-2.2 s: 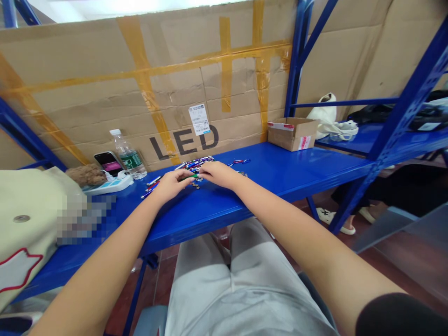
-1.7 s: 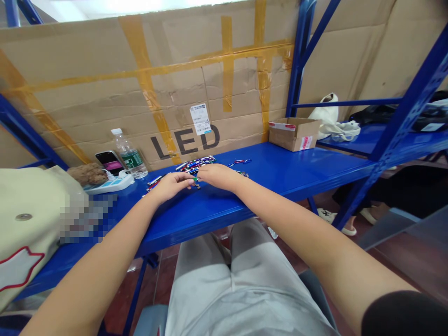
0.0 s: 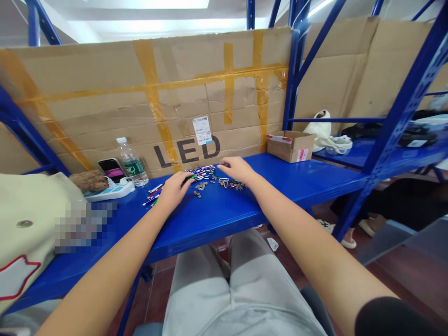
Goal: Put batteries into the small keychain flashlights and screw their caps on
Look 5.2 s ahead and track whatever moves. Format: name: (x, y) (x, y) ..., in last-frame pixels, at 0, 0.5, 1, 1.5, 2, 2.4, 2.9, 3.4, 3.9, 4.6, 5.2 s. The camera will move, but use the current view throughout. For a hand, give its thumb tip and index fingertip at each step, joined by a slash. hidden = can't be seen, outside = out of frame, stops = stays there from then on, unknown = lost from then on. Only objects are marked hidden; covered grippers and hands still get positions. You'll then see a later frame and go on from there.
green keychain flashlight: (191, 178) (190, 179) (197, 178) (194, 179) (196, 179) (203, 177) (203, 178) (200, 167) (188, 159) hidden hidden
green flashlight cap with keychain clip: hidden hidden (214, 182) (209, 183) (208, 185) (207, 176) (207, 178) hidden hidden hidden hidden
left hand: (193, 178)/(195, 175) (193, 180)/(194, 177) (205, 177)/(206, 174) (203, 178)/(200, 185) (204, 178)/(202, 185) (204, 182)/(205, 189) (202, 179)/(202, 189) (200, 167)/(201, 169) (185, 166)/(185, 158) (162, 188)/(157, 191) (163, 196)/(159, 195)
right hand: (217, 167)/(221, 171) (230, 181)/(236, 182) (208, 175)/(209, 179) (206, 185)/(209, 184) (205, 185)/(207, 181) (208, 178)/(210, 177) (207, 182)/(209, 181) (214, 168)/(216, 174) (228, 155)/(226, 157) (225, 166)/(224, 171) (223, 183)/(219, 182)

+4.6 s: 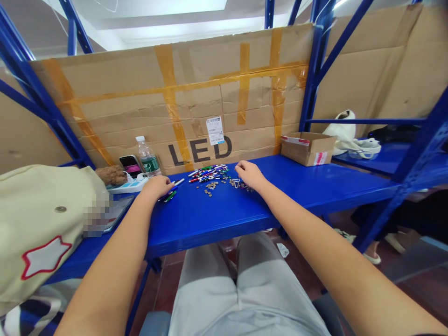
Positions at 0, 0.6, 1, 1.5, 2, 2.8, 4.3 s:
green keychain flashlight: hidden hidden (200, 184) (213, 186) (215, 188) (214, 187) (198, 180)
left hand: (175, 186)/(170, 189) (175, 194)/(172, 193) (204, 187)/(201, 188) (214, 190)/(214, 189) (216, 190)/(216, 190) (215, 189)/(215, 188) (201, 181)/(200, 181)
right hand: (237, 168)/(236, 173) (234, 185)/(230, 183) (235, 184)/(235, 183) (224, 181)/(224, 180) (219, 186)/(218, 184) (230, 183)/(231, 182) (216, 189)/(214, 190)

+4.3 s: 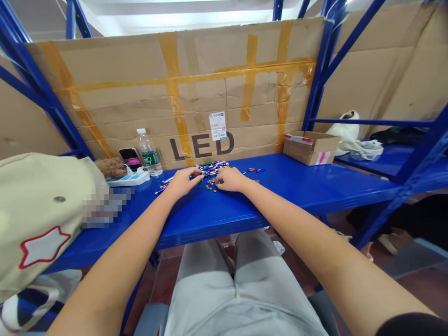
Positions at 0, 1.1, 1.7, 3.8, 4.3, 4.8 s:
green keychain flashlight: (200, 175) (205, 178) (209, 179) (205, 178) stops
left hand: (204, 175)/(201, 175) (207, 180)/(206, 179) (211, 182)/(210, 181) (206, 178)/(206, 178) stops
right hand: (218, 184)/(215, 185) (214, 179)/(217, 182) (217, 174)/(217, 175) unknown

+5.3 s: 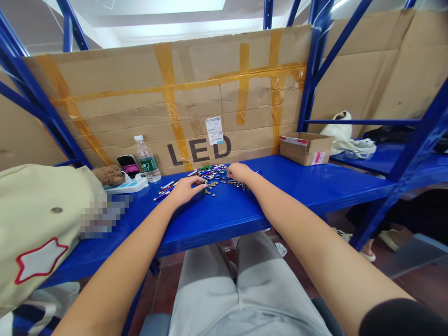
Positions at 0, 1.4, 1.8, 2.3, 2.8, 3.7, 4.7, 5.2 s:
green keychain flashlight: (204, 184) (207, 184) (209, 188) (208, 177) (211, 177) (197, 175) (206, 181) (203, 178)
left hand: (206, 185)/(205, 184) (208, 186)/(209, 185) (210, 190)/(211, 190) (209, 180)/(210, 179) (210, 178)/(211, 176) (201, 175)/(201, 174) (212, 181)/(212, 175) (210, 178)/(208, 183)
right hand: (229, 176)/(229, 176) (212, 186)/(210, 180) (212, 192)/(205, 180) (208, 175)/(214, 177) (209, 169)/(214, 178) (232, 181)/(233, 179) (215, 184)/(221, 187) (212, 179)/(217, 186)

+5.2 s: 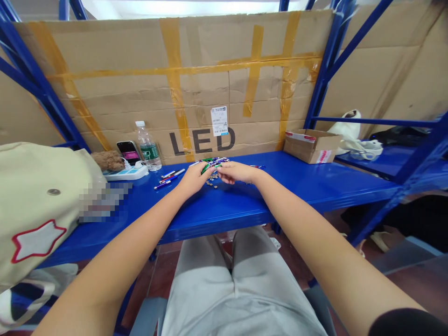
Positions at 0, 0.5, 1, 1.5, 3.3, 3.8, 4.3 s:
left hand: (214, 169)/(211, 175) (212, 172)/(205, 182) (212, 169)/(205, 178) (210, 166)/(210, 175) (207, 166)/(205, 176) (198, 172)/(196, 167) (204, 160)/(202, 153)
right hand: (215, 170)/(221, 178) (212, 180)/(214, 176) (212, 179)/(213, 176) (215, 169)/(217, 167) (215, 170)/(218, 174) (224, 165)/(221, 166) (225, 167)/(222, 170)

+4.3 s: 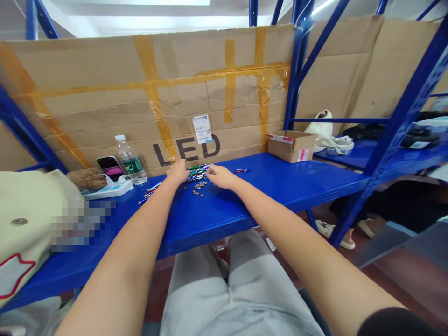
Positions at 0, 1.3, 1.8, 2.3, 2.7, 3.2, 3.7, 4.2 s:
left hand: (189, 169)/(188, 162) (188, 186)/(186, 180) (195, 195)/(194, 194) (192, 190)/(192, 188) (191, 190)/(192, 187) (189, 189)/(189, 188) stops
right hand: (209, 175)/(207, 177) (203, 196)/(202, 196) (196, 185)/(194, 183) (199, 192)/(197, 188) (200, 193)/(199, 193) (194, 189)/(188, 187) (193, 187)/(189, 183) (195, 183)/(193, 178)

